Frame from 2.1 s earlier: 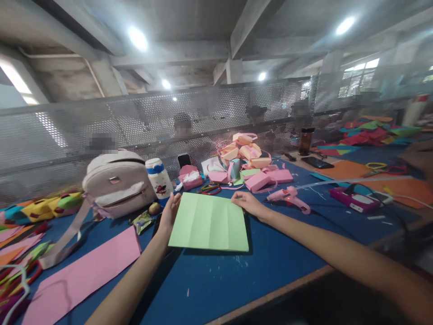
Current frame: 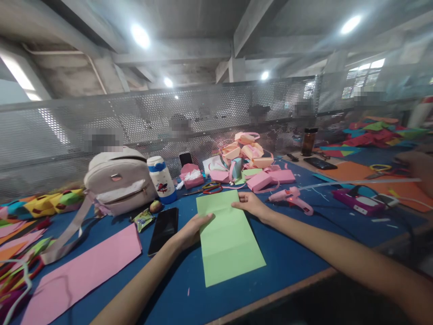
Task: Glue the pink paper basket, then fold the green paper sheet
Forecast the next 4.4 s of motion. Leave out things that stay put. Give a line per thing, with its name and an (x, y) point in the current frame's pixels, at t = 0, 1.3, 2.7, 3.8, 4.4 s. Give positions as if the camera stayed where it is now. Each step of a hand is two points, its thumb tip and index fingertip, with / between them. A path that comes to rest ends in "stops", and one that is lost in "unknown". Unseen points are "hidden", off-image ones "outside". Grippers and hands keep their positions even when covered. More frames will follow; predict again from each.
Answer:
green paper sheet: (227, 233) (229, 235) (231, 236) (232, 247) (237, 242)
left hand: (218, 213)/(221, 214) (209, 205)/(211, 205) (212, 207)/(215, 207) (205, 237)/(203, 244) (204, 240)/(209, 239)
right hand: (230, 205)/(229, 201) (230, 204)/(232, 200) (230, 204)/(231, 199) (242, 215)/(237, 198) (220, 228)/(224, 230)

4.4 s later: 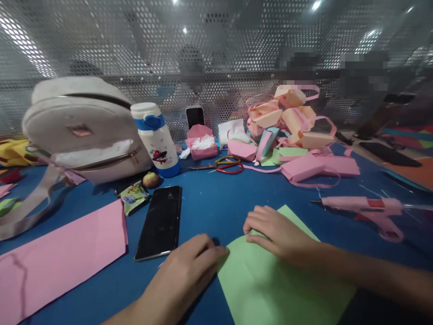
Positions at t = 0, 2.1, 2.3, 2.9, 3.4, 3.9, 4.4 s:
green paper sheet: (279, 275) (277, 275) (284, 276) (292, 282) (272, 269) (258, 262) (259, 259)
right hand: (244, 236)/(250, 239) (383, 322)/(346, 279) (366, 310)/(334, 283) outside (333, 307)/(315, 306) (295, 275)/(308, 285) (298, 275)/(312, 286)

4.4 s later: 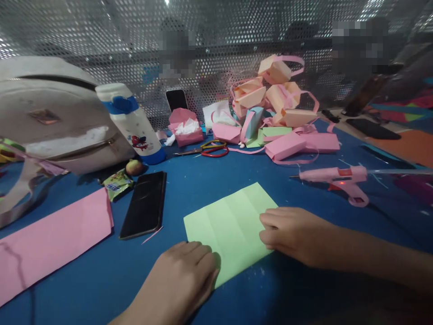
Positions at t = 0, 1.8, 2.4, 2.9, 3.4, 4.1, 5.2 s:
green paper sheet: (233, 230) (232, 221) (230, 227) (229, 227) (229, 227) (232, 225) (236, 225)
left hand: (214, 259)/(207, 281) (214, 272)/(232, 274) unknown
right hand: (269, 241)/(279, 248) (241, 251)/(244, 258) (244, 249)/(244, 257) (244, 250)/(245, 258) (243, 247)/(245, 258) (257, 237)/(254, 241) (298, 240)/(268, 227)

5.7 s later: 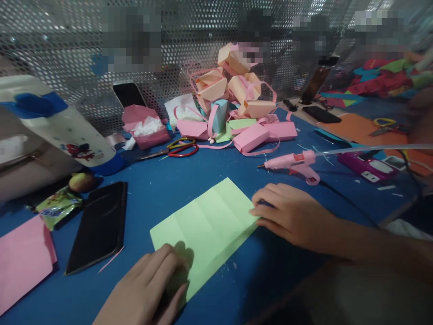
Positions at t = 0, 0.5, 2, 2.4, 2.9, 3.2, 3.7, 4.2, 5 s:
left hand: (188, 280)/(189, 271) (187, 275)/(185, 284) unknown
right hand: (256, 219)/(254, 219) (243, 219)/(248, 225) (298, 221)/(264, 216) (281, 237)/(253, 222) (251, 314)/(228, 255) (275, 256)/(256, 225) (254, 269)/(239, 232) (234, 319)/(204, 286) (227, 297)/(202, 283)

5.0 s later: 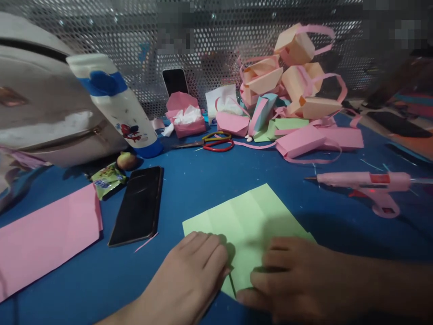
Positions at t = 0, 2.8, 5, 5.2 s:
green paper sheet: (245, 235) (244, 235) (260, 249) (276, 258)
right hand: outside/(239, 299) (263, 322)/(235, 297) (340, 292)/(301, 255) outside/(305, 305)

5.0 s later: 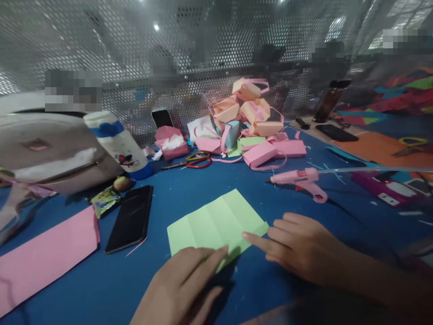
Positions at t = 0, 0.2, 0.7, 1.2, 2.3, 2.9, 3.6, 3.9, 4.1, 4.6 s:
green paper sheet: (215, 230) (217, 228) (221, 261) (212, 255) (214, 229) (199, 255) (206, 241) (205, 228) (203, 227) (202, 225)
left hand: (216, 280)/(229, 253) (238, 271)/(240, 245) (246, 313)/outside outside (207, 264)/(207, 265) (150, 319)/(180, 289) (187, 289)/(204, 268) (217, 269)/(238, 259) (216, 267)/(237, 257) (216, 262)/(238, 250)
right hand: (267, 252)/(246, 233) (261, 267)/(233, 253) outside (287, 259)/(264, 250) (213, 258)/(225, 258) (285, 260)/(261, 250) (252, 268)/(242, 266) (244, 251)/(244, 259) (238, 252)/(241, 246) (229, 244)/(240, 240)

